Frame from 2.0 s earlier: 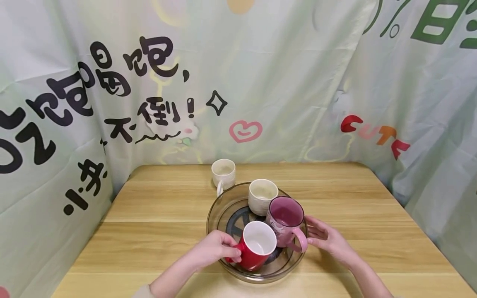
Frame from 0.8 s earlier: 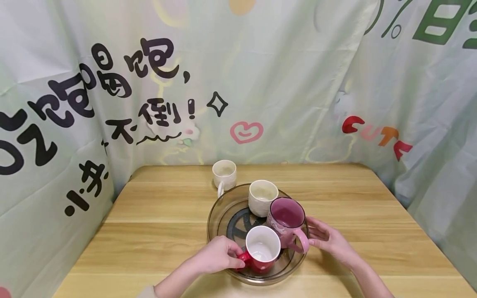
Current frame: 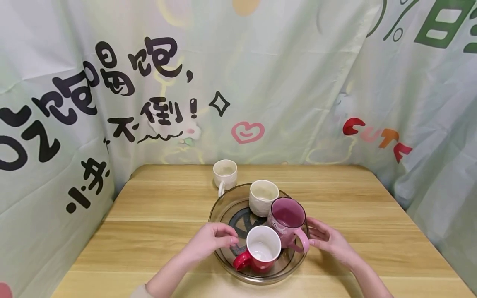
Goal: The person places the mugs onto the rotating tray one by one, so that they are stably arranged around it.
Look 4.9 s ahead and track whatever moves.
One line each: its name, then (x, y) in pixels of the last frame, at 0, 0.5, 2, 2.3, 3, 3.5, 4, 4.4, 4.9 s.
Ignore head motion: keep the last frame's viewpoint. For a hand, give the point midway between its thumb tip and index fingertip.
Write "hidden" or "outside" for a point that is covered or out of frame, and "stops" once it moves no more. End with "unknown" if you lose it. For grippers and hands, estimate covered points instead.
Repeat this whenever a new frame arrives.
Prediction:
cream mug with large handle: (225, 175) (225, 175) (225, 175) (225, 175) (225, 175) (226, 176) (224, 176) (221, 176) (214, 171)
left hand: (241, 241) (225, 215) (211, 185) (216, 183) (225, 184) (229, 188) (224, 185) (220, 182) (214, 176)

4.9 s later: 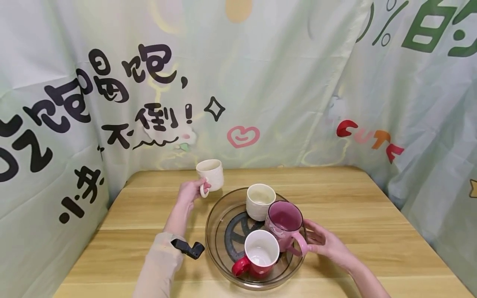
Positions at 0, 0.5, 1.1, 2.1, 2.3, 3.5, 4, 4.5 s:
cream mug with large handle: (210, 175) (212, 172) (219, 176) (237, 208) (237, 213) (238, 229) (238, 228) (234, 224)
left hand: (211, 180) (212, 179) (216, 187) (226, 222) (227, 228) (226, 239) (226, 237) (225, 235)

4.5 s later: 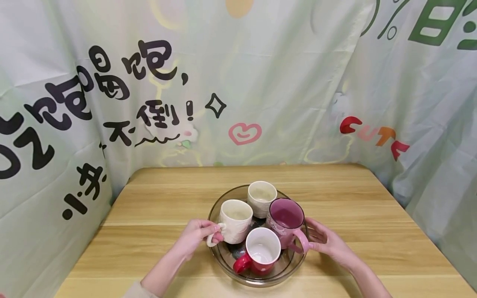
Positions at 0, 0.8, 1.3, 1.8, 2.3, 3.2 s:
left hand: (225, 232) (230, 237) (233, 243) (229, 248) (226, 246) unknown

